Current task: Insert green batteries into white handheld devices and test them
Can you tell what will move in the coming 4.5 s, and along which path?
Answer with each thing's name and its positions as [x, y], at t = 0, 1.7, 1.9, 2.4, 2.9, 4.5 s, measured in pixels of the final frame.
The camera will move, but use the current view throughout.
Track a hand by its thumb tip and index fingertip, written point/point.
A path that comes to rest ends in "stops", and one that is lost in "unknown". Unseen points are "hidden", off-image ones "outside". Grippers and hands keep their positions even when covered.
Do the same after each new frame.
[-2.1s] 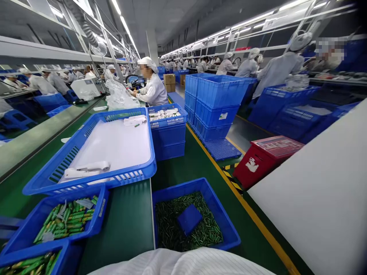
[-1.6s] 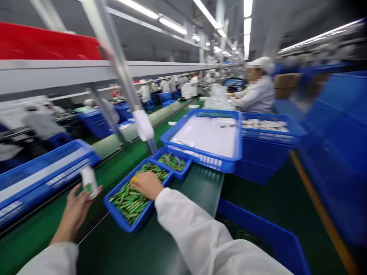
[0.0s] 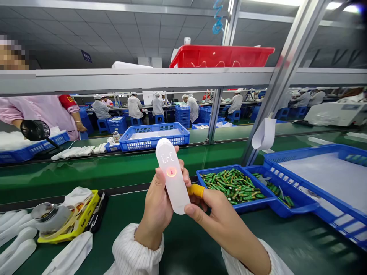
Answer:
white handheld device: [173, 176] [161, 171] [157, 169] [154, 169] [153, 173] [153, 173]
left hand: [159, 163]/[175, 148] [158, 168]/[157, 167] [153, 173]/[151, 169] [149, 177]/[145, 168] [165, 178]/[166, 178] [168, 179]/[166, 179]
right hand: [181, 202]/[183, 207] [191, 180]/[193, 188] [196, 181]/[198, 192] [218, 190]/[222, 186] [221, 187]/[222, 189] [221, 188]/[222, 186]

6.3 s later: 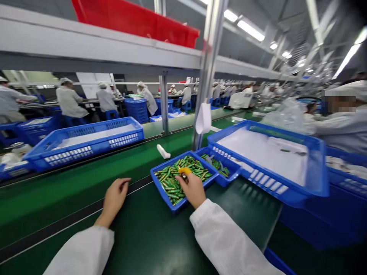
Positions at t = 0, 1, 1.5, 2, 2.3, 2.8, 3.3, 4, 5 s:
white handheld device: [163, 151] [119, 176] [54, 212] [49, 218] [69, 207] [93, 195] [96, 182] [100, 195] [127, 171]
green battery: hidden hidden [144, 176] [69, 248] [84, 239] [99, 231] hidden hidden hidden
green battery: hidden hidden hidden [103, 251] [110, 213] [112, 218] hidden hidden hidden
right hand: [177, 175]/[181, 181] [174, 179]/[179, 180] [148, 181]/[148, 180] [57, 274]/[72, 265] [91, 230]/[100, 214] [91, 229]/[103, 215] [106, 209]/[103, 195] [79, 232]/[89, 235] [114, 192]/[135, 208]

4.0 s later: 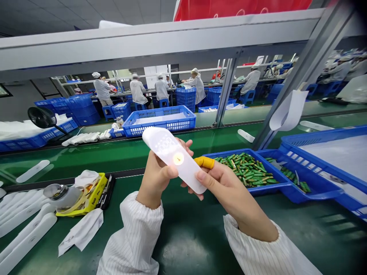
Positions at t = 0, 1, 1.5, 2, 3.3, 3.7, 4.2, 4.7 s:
white handheld device: [175, 159] [186, 150] [158, 151] [156, 153] [125, 160] stops
white handheld device: [246, 135] [246, 135] [246, 135] [246, 135] [240, 135] [281, 132] [170, 166] [169, 164]
green battery: hidden hidden hidden hidden hidden hidden [208, 204] [197, 175]
left hand: [177, 170]/[185, 149] [179, 139]/[188, 139] [165, 155]/[162, 150] [159, 157]/[157, 151] [212, 147]/[210, 145] [185, 135]/[181, 131] [155, 139]/[164, 132] [152, 138]/[165, 141]
right hand: [192, 169]/[185, 176] [196, 157]/[203, 176] [186, 171]/[186, 173] [228, 178]/[231, 172] [228, 173]/[230, 177] [250, 154]/[243, 162] [195, 199]/[196, 203] [192, 179]/[187, 179]

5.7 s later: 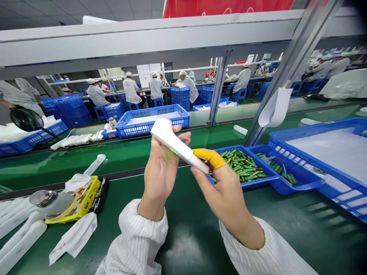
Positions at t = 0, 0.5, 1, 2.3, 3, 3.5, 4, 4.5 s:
white handheld device: [178, 146] [179, 154] [185, 160] [155, 152] [138, 157] stops
left hand: [158, 135]/[173, 128] [175, 153]/[183, 140] [179, 160]/[189, 145] [159, 152]/[157, 151] [158, 155]/[159, 154] [161, 153]/[161, 155] [161, 154]/[162, 155] [169, 153]/[168, 153]
right hand: [194, 166]/[192, 154] [194, 166]/[185, 164] [195, 167]/[188, 174] [218, 172]/[219, 161] [221, 164]/[220, 162] unknown

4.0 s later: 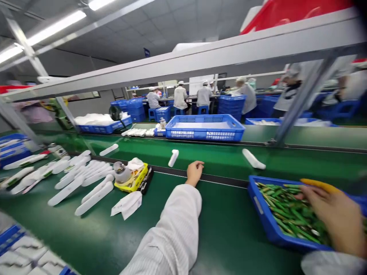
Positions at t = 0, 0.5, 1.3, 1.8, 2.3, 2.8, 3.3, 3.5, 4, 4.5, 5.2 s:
white handheld device: [253, 160] [253, 160] [244, 160] [246, 179] hidden [265, 171] hidden [294, 171] hidden hidden [341, 174]
green battery: hidden hidden hidden [305, 167] [233, 207] [240, 194] [254, 198] [256, 187] hidden hidden hidden
green battery: hidden hidden hidden hidden [249, 215] [271, 194] [256, 203] [251, 188] hidden hidden hidden
left hand: [204, 163]/[204, 164] [213, 165]/[212, 164] [240, 161]/[236, 158] [200, 144]/[204, 132] [205, 143]/[216, 130] [207, 141]/[218, 132] [222, 143]/[225, 138] [217, 142]/[214, 138] [257, 154]/[250, 138] [248, 167]/[258, 159] [268, 160]/[271, 150]
right hand: [300, 182]/[298, 194] [299, 188]/[296, 187] [302, 189]/[296, 193] [316, 172]/[308, 169] [225, 216]/[230, 206] [281, 188]/[284, 181] [255, 192]/[259, 190] [232, 198]/[238, 173] [283, 182]/[270, 170] [284, 183]/[256, 182] [271, 175]/[261, 193]

